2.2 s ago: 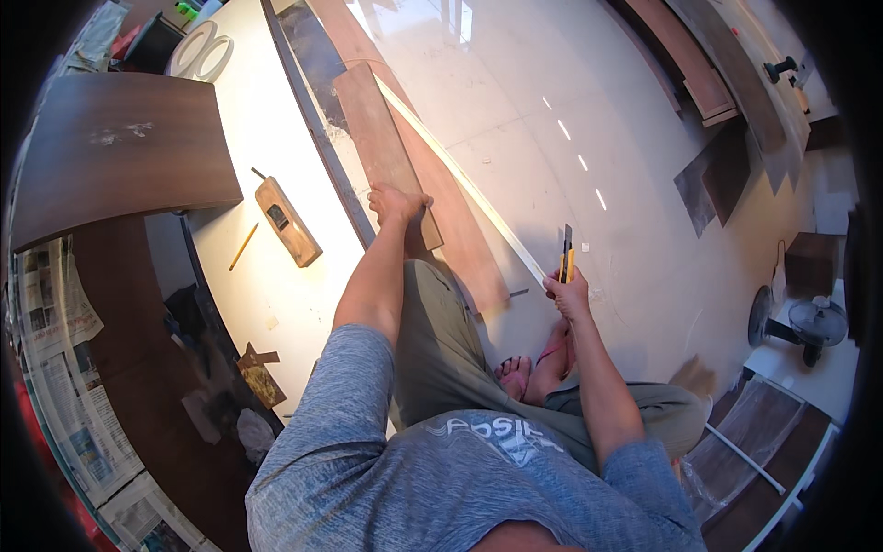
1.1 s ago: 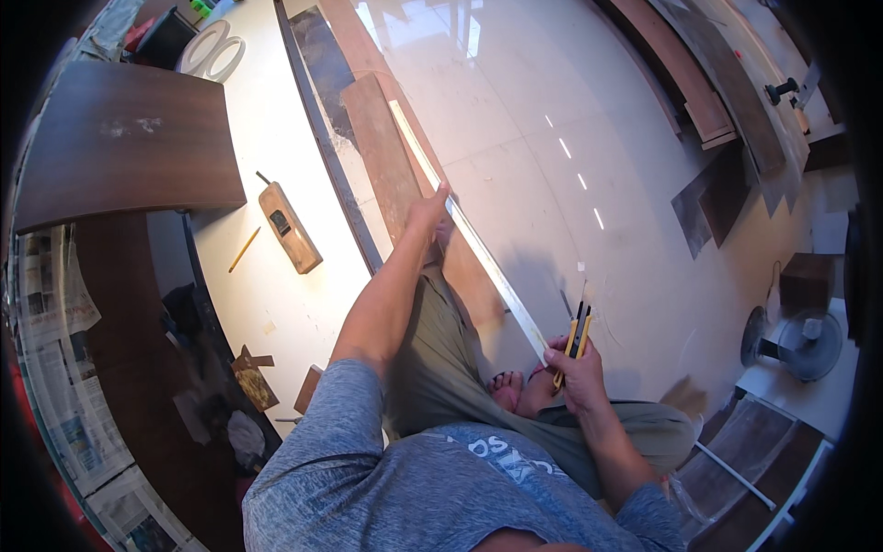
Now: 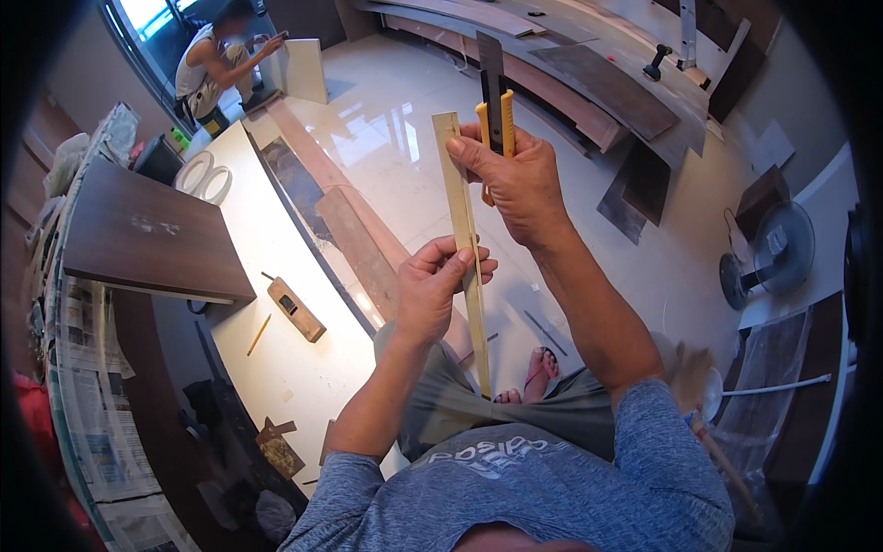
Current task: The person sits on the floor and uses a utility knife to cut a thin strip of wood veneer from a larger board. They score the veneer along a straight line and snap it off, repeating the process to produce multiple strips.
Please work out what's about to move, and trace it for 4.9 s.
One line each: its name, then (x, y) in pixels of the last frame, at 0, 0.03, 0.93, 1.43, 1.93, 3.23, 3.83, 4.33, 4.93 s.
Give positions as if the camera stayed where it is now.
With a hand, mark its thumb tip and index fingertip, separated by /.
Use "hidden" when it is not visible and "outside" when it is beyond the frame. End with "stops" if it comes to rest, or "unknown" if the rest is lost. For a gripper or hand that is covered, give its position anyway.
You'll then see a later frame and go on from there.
yellow utility knife: (495, 121) (496, 124) (519, 162) (538, 166) (566, 130) (549, 216) (511, 318) (505, 321) (520, 323)
pale veneer strip: (466, 248) (467, 250) (470, 292) (475, 290) (455, 265) (427, 256) (368, 265) (381, 289) (389, 291)
thin veneer sliver: hidden hidden (488, 306) (489, 292) (507, 246) (437, 238) (359, 245) (366, 262) (370, 270)
left hand: (466, 247)/(472, 240) (466, 249)/(472, 241) (440, 183)/(459, 184) (468, 211)/(472, 199) (432, 164)/(432, 156) (435, 223)/(441, 213) (340, 231)/(343, 224) (342, 248)/(349, 241) (326, 242)/(331, 238)
right hand: (453, 143)/(457, 137) (453, 147)/(458, 141) (484, 196)/(473, 191) (488, 210)/(484, 208) (525, 134)/(522, 136) (524, 225)/(522, 214) (502, 331)/(500, 327) (496, 333)/(495, 334) (513, 337)/(510, 342)

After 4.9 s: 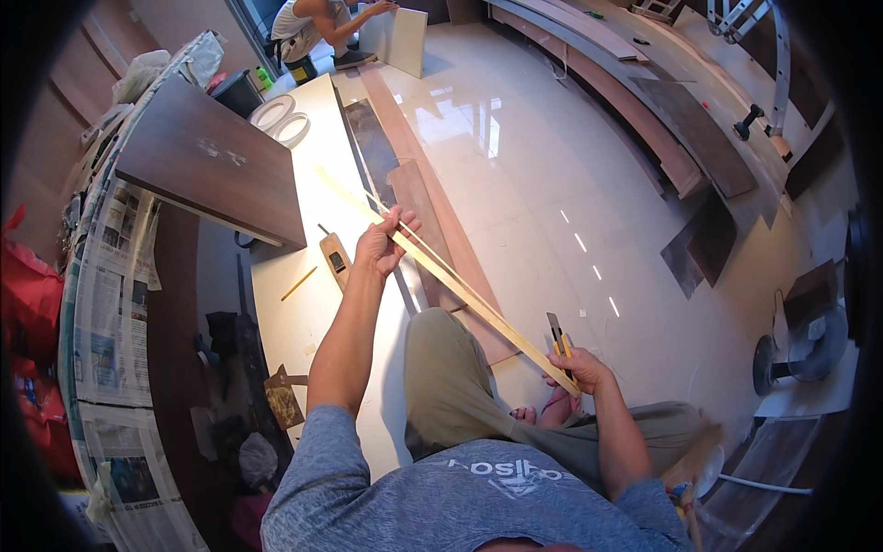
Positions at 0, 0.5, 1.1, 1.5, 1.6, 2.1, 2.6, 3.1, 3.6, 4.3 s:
yellow utility knife: (561, 345) (577, 353) (562, 366) (561, 363) (563, 361) (562, 365) (532, 333) (497, 297) (512, 301) (515, 340)
pale veneer strip: (444, 276) (485, 275) (494, 302) (493, 298) (493, 295) (495, 295) (473, 267) (455, 240) (464, 245) (471, 270)
short brown wooden board: (425, 228) (425, 228) (425, 228) (426, 225) (427, 225) (422, 203) (410, 198) (428, 220) (447, 226) (468, 251)
thin veneer sliver: (430, 251) (464, 230) hidden hidden hidden hidden hidden hidden hidden hidden
left hand: (394, 212)/(399, 208) (453, 213)/(453, 217) (460, 257)/(447, 258) (453, 269)/(406, 261) (455, 270)/(410, 260) (437, 244)/(403, 231) (424, 222)/(401, 222) (445, 252)/(409, 251) (465, 262)/(424, 257) (477, 295)/(435, 286)
right hand: (551, 356)/(546, 360) (562, 369)/(563, 367) (547, 380)/(550, 379) (547, 375)/(549, 375) (547, 373)/(549, 373) (546, 376)/(548, 375) (517, 343)/(520, 344) (487, 305)/(494, 303) (501, 303)/(507, 306) (497, 341)/(501, 343)

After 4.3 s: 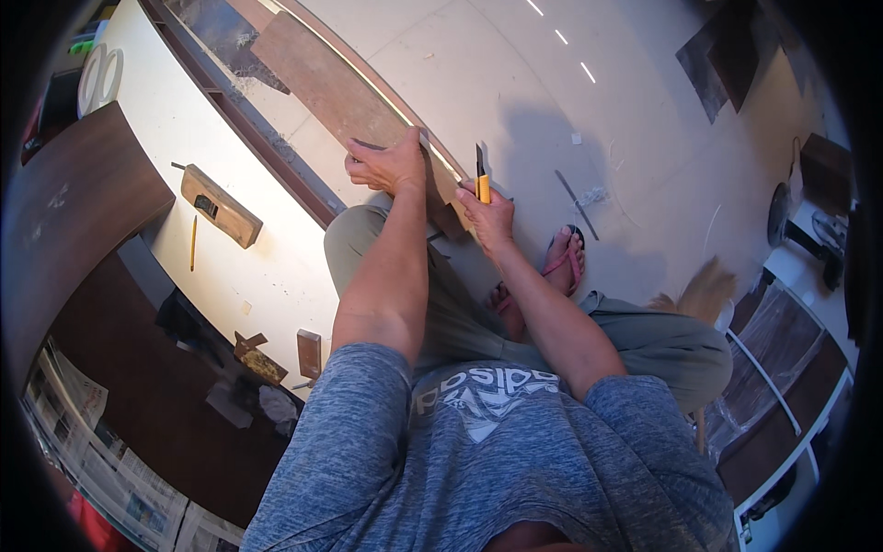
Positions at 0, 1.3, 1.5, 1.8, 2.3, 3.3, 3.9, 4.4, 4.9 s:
pale veneer strip: (390, 101) (396, 100) (390, 101) (391, 102) (393, 98) (384, 87) (394, 97) (395, 107) (402, 122)
left hand: (411, 135)/(346, 144) (360, 116)/(319, 148) (329, 99)/(317, 115) (327, 108)/(328, 108) (328, 111)/(329, 106) (334, 110)/(331, 110) (331, 110)/(329, 110) (397, 130)/(342, 83) unknown

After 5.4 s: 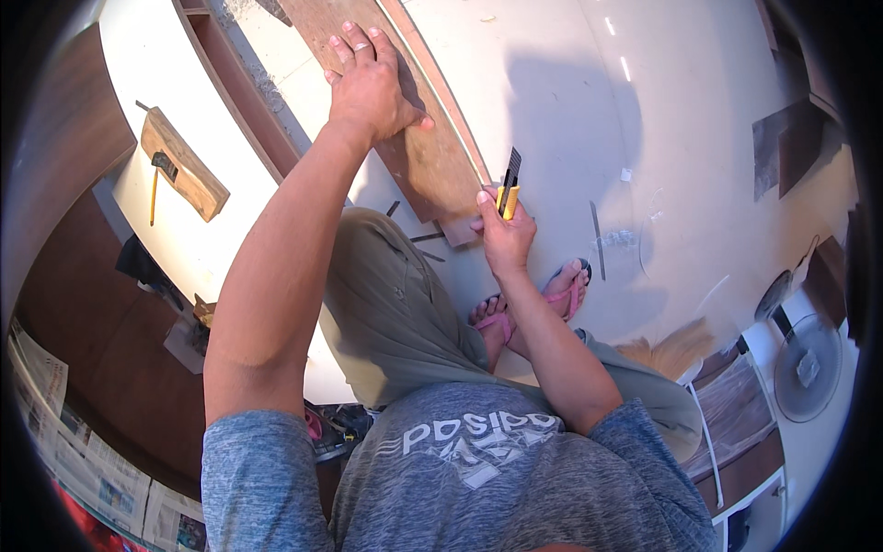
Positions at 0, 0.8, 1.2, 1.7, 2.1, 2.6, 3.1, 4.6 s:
yellow utility knife: (508, 195) (504, 195) (509, 192) (495, 192) (490, 176) stops
pale veneer strip: (432, 91) (442, 104) (441, 101) (437, 93) (421, 63) (423, 62) (420, 57) (423, 54)
short brown wooden board: (397, 101) (407, 122) (403, 119) (418, 114) (397, 88) stops
left hand: (421, 119)/(373, 28) (433, 109)/(376, 23) (424, 117)/(374, 24) (418, 117)/(367, 26) (372, 79)/(360, 89) (357, 87)/(360, 94) (361, 90)/(359, 95) (367, 87)/(365, 101)
right hand: (483, 194)/(484, 192) (478, 194)/(484, 186) (480, 192)/(483, 186) (468, 198)/(473, 190) (468, 184)/(476, 177) stops

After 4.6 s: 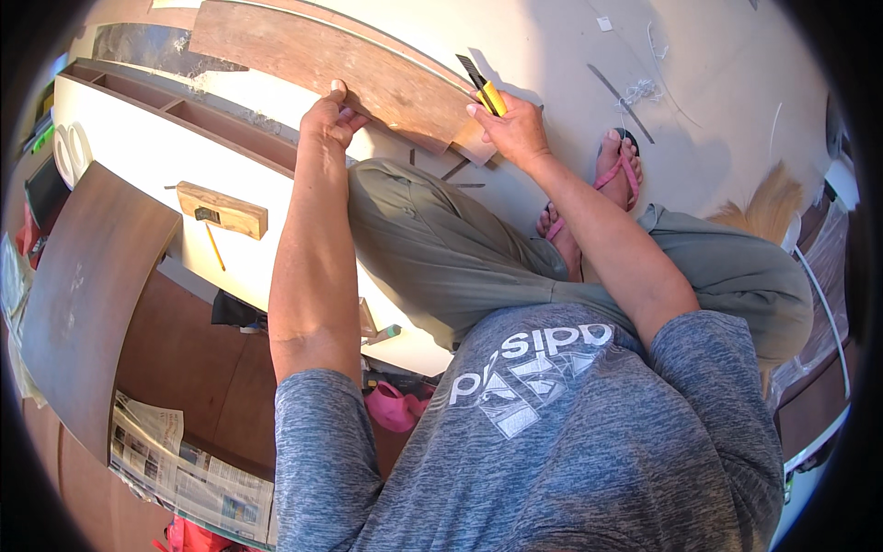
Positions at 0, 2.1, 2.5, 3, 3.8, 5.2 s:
yellow utility knife: (487, 92) (450, 42) (319, 15) (354, 30) (478, 80) (376, 28)
pale veneer strip: (345, 29) (387, 44) stops
short brown wooden board: (335, 63) (267, 87) stops
left hand: (338, 79)/(346, 90) (412, 88)/(329, 42) (416, 91)/(334, 43) (408, 83)/(328, 39) stops
right hand: (470, 107)/(479, 110) (451, 66)/(454, 42) (335, 32)/(326, 3) (374, 51)/(368, 20) (503, 104)/(482, 65) (396, 42)/(383, 15)

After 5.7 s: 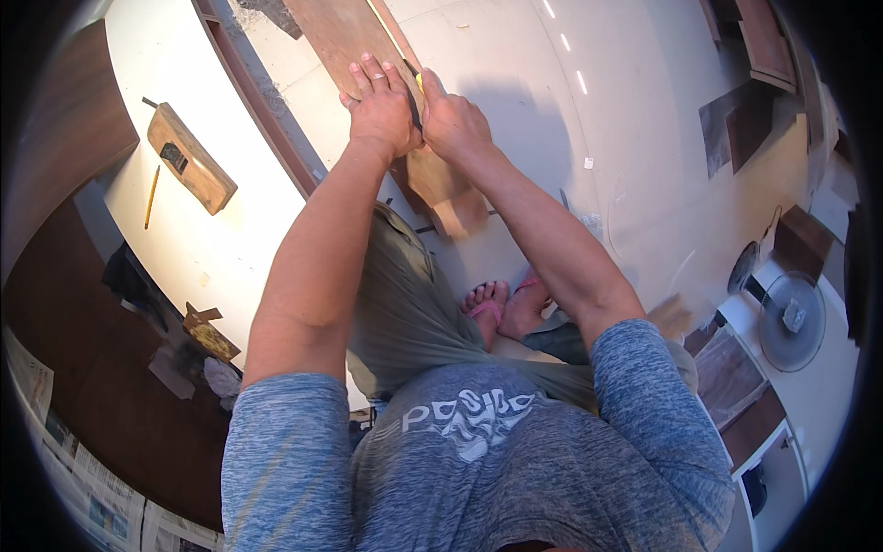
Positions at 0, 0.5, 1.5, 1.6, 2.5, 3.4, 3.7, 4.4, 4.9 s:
yellow utility knife: (419, 81) (497, 225) (459, 158) (482, 206) (539, 215) (433, 209) (439, 228) (476, 227) (503, 202)
pale veneer strip: (399, 54) (399, 54) (399, 54) (399, 54) (399, 54) (323, 109) (310, 139) (358, 141) (383, 133)
short brown wooden board: (379, 86) (379, 86) (379, 86) (379, 86) (367, 67) (176, 303) (191, 419) (194, 335) (216, 300)
right hand: (430, 106)/(431, 74) (506, 245)/(506, 214) (471, 194)/(471, 147) (490, 236)/(491, 195) (521, 228)/(529, 225) (371, 258)/(394, 216) (378, 277)/(398, 252) (430, 253)/(443, 236) (475, 211)/(481, 207)

